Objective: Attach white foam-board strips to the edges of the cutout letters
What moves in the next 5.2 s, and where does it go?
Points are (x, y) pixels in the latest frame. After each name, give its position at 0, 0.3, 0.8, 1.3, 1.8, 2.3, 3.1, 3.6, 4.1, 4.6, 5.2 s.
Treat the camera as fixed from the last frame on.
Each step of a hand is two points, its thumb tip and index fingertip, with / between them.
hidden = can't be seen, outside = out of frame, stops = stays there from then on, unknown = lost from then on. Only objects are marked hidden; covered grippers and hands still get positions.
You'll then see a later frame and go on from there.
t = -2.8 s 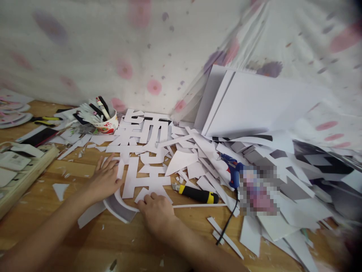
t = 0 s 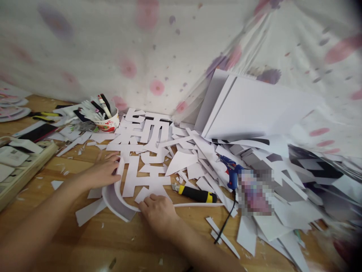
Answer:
long white foam-board strip: (133, 208) (133, 208) (131, 209) (130, 209) (130, 209) (132, 207) (134, 206) (135, 206) (135, 204) (134, 206) (133, 177)
left hand: (117, 174)/(119, 174) (117, 174)/(118, 174) (118, 174)/(118, 172) (119, 175)/(121, 173) (119, 176)/(121, 172) (120, 176)/(121, 173) (121, 175)/(121, 171) (121, 175)/(121, 171) (122, 175)/(122, 169) (118, 172)/(118, 171) (126, 186)/(133, 156)
right hand: (143, 212)/(142, 209) (142, 212)/(142, 209) (142, 214)/(142, 212) (140, 218)/(140, 215) (141, 218)/(140, 215) (144, 208)/(142, 209) (143, 206)/(143, 203) (142, 207)/(144, 203) (142, 210)/(143, 203) (142, 213)/(139, 207) (146, 182)/(145, 169)

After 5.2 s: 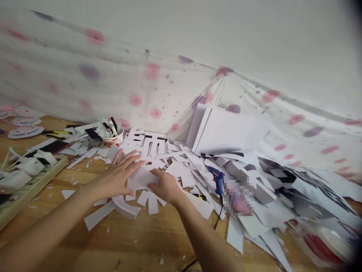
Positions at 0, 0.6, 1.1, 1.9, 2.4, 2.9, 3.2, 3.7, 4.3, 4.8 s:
long white foam-board strip: (141, 179) (114, 155) (119, 156) (128, 158) (133, 159) (147, 184) (150, 188) (154, 195) stops
yellow and black utility knife: (200, 197) (200, 197) (200, 197) (200, 197) (200, 197) (185, 196) (190, 197) (173, 190) (163, 192) (161, 192)
white cutout foam character with curved edging: (146, 196) (141, 182) (135, 179) (139, 170) (146, 162) (135, 161) stops
left hand: (136, 187)/(142, 162) (121, 161)/(107, 160) (125, 162)/(113, 160) (134, 164)/(120, 159) (137, 167)/(124, 160) (149, 190)/(138, 179) (154, 193)/(145, 185) (155, 207)/(158, 194) (151, 211)/(158, 197) (151, 211)/(158, 197)
right hand: (151, 183)/(150, 174) (158, 208)/(159, 187) (151, 210)/(152, 191) (147, 193)/(152, 173) (147, 184)/(155, 172) (180, 201)/(179, 190) (188, 202)/(184, 192) (173, 192)/(170, 185) (164, 195)/(160, 186) (163, 196)/(159, 188)

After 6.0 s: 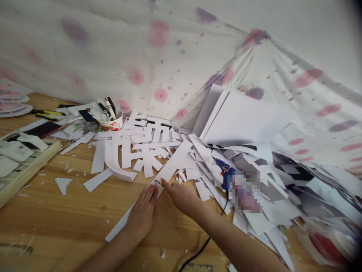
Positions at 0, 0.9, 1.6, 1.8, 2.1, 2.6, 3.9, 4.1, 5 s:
long white foam-board strip: (154, 186) (153, 186) (154, 186) (155, 185) (155, 183) (155, 185) (155, 185) (155, 181) (165, 185)
yellow and black utility knife: (162, 183) (170, 190) (168, 188) (163, 186) (164, 184) (160, 182) (189, 188) (192, 185) (208, 198)
left hand: (152, 203)/(160, 189) (153, 201)/(160, 189) (153, 201)/(159, 189) (151, 202)/(160, 188) (151, 202)/(160, 188) (152, 202)/(159, 188) (154, 197)/(159, 186) (153, 191)/(155, 180) (156, 197)/(162, 174)
right hand: (176, 193)/(162, 179) (185, 201)/(170, 185) (175, 194)/(168, 181) (167, 190)/(162, 178) (167, 190)/(162, 178) (170, 191)/(160, 177) (192, 194)/(186, 181) (194, 189)/(190, 178) (180, 168)/(187, 152)

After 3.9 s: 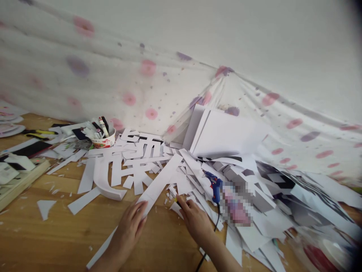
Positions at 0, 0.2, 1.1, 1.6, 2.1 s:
long white foam-board strip: (145, 202) (145, 197) (155, 202) (147, 206) (144, 207)
short white foam-board offcut: hidden hidden (175, 155) (172, 164) (172, 164)
yellow and black utility knife: (179, 202) (182, 200) (197, 212) stops
left hand: (144, 215)/(149, 202) (142, 208)/(145, 196) (146, 215)/(152, 190) (148, 208)/(151, 184) (149, 203)/(149, 193)
right hand: (183, 210)/(177, 196) (185, 205)/(181, 193) (170, 182)/(176, 166) (169, 182)/(169, 174) (161, 188)/(157, 186)

